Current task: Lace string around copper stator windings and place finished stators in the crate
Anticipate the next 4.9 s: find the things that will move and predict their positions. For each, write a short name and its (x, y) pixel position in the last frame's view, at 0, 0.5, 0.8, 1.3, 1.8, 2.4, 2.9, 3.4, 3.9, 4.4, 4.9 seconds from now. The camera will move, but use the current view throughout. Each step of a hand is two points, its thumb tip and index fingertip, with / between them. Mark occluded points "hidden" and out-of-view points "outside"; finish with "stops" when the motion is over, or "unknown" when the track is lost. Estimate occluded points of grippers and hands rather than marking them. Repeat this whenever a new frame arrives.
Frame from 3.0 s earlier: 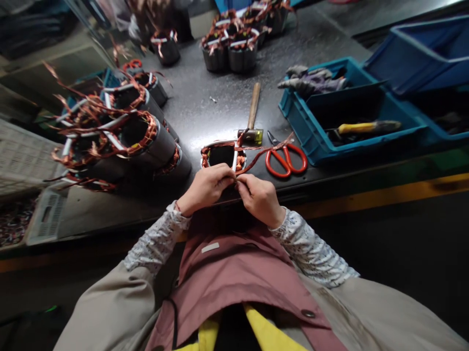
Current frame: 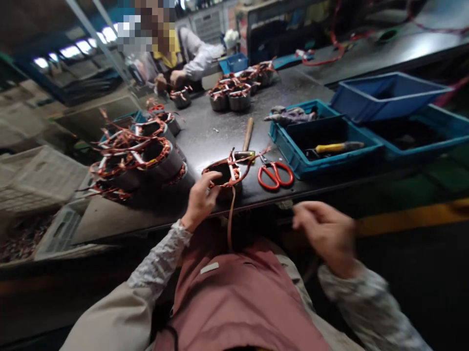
copper-wound motor stator: (222, 176) (227, 172) stops
thin tan lacing string: (231, 216) (258, 206) (254, 208) (244, 194) (241, 190) (243, 192) (242, 190) (248, 188) (250, 189) (248, 188) (237, 186)
left hand: (220, 185)/(225, 177) (226, 187)/(233, 180) (251, 205)/(250, 205) (216, 173)/(222, 173) (220, 172)/(227, 172) (223, 172)/(229, 172) (225, 172)/(231, 172) (228, 174)/(233, 175) (229, 175)/(232, 176) (229, 175)/(233, 176) (230, 179)/(230, 182)
right hand: (283, 207)/(282, 213) (273, 222)/(274, 231) (258, 219)/(254, 218) (256, 202)/(255, 211) (250, 196)/(250, 204) (254, 198)/(254, 205) (252, 194)/(251, 199) (261, 193)/(260, 200) (259, 192)/(259, 197) (259, 191)/(259, 196) (243, 186)/(242, 191)

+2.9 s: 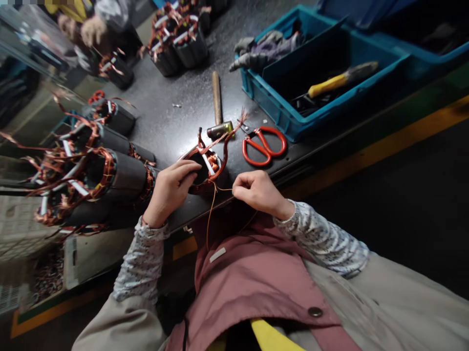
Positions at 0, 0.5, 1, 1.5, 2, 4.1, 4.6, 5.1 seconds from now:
thin tan lacing string: (224, 189) (230, 184) (232, 187) (229, 184) (216, 186) (280, 268) (252, 234) (232, 211)
left hand: (195, 173)/(203, 169) (200, 174)/(207, 171) (201, 174)/(208, 172) (202, 174)/(208, 171) (205, 177)/(208, 179) (215, 186)/(213, 181) (215, 180)/(211, 169) (191, 174)/(194, 171)
right hand: (237, 190)/(238, 197) (247, 186)/(248, 194) (244, 186)/(245, 193) (243, 184)/(246, 190) (223, 182)/(224, 189) unknown

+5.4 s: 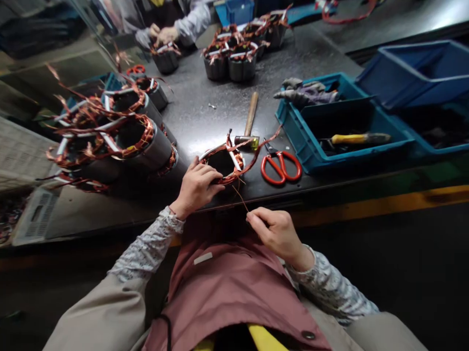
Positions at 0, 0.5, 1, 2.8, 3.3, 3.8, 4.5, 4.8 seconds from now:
copper-wound motor stator: (222, 168) (225, 166) (229, 168) (225, 170) (228, 166) (231, 170) (235, 174) (235, 175)
thin tan lacing string: (241, 199) (237, 198) (234, 187) hidden hidden (272, 227) (245, 197) (240, 199)
left hand: (224, 184)/(222, 180) (226, 182)/(225, 180) (221, 171)/(231, 165) (229, 191)/(228, 170) (244, 184)/(238, 178) (228, 190)/(228, 182) (223, 176)/(230, 173) (227, 173)/(236, 171)
right hand: (250, 214)/(250, 227) (244, 212)/(249, 227) (234, 187)/(238, 201) unknown

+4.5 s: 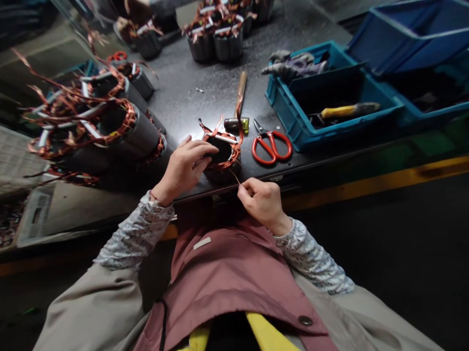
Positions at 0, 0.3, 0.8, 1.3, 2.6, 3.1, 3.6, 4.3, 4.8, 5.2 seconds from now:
thin tan lacing string: (235, 177) (229, 179) (235, 178) (228, 169) (237, 177) (263, 192) (302, 214) (247, 185) (241, 181) (236, 173)
left hand: (210, 158)/(217, 154) (213, 153)/(223, 151) (214, 160)/(224, 155) (221, 161)/(227, 163) (240, 205)/(246, 207) (228, 173)/(228, 164) (210, 176)/(211, 154) (218, 174)/(221, 161) (212, 154)/(224, 150) (223, 154)/(222, 159)
right hand: (242, 186)/(241, 194) (235, 183)/(235, 192) (244, 183)/(242, 191) (228, 167)/(228, 177) (245, 188)/(245, 199) unknown

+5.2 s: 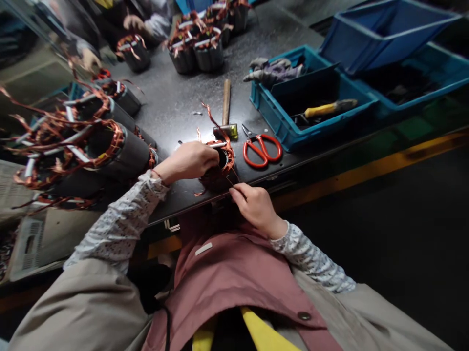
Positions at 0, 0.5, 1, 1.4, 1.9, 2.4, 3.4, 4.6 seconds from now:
thin tan lacing string: (231, 180) (233, 196) (227, 185) (226, 203) (231, 223) (250, 204) (205, 166) (248, 187)
left hand: (215, 164)/(216, 168) (229, 179)/(231, 186) (236, 204)/(240, 211) (222, 184)/(221, 167) (226, 180)/(224, 164) (202, 184)/(214, 171) (187, 172)/(191, 176) (201, 182)/(216, 179)
right hand: (233, 189)/(232, 189) (235, 216)/(225, 221) (229, 183)/(235, 199) (277, 283)/(269, 282) (254, 289)/(254, 311) (292, 196)/(300, 165) (220, 169)/(220, 170) (265, 194)/(261, 197)

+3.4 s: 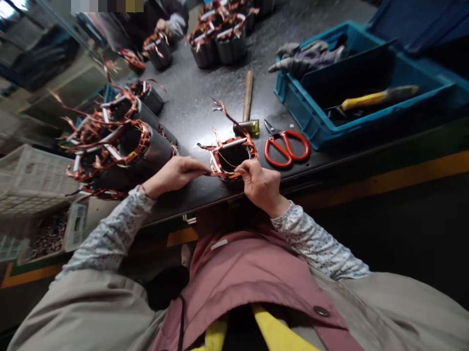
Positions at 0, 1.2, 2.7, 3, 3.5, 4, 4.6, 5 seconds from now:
copper-wound motor stator: (233, 158) (237, 165) (238, 162) (237, 161) (242, 161) (241, 171) (241, 171) (235, 163)
thin tan lacing string: (224, 166) (269, 189) (250, 185) (258, 176) (256, 175) (260, 172) (260, 179) (276, 181)
left hand: (206, 172)/(209, 175) (220, 182)/(235, 179) (235, 169)/(245, 170) (234, 169)/(244, 167) (245, 163)/(239, 169) (263, 165)/(264, 169) (262, 189)/(265, 197) (247, 186)/(248, 173)
right hand: (239, 169)/(239, 170) (288, 198)/(283, 200) (260, 185)/(258, 191) (267, 180)/(266, 187) (261, 180)/(256, 172) (268, 188)/(257, 182) (258, 168)/(264, 188) (300, 185)/(294, 197)

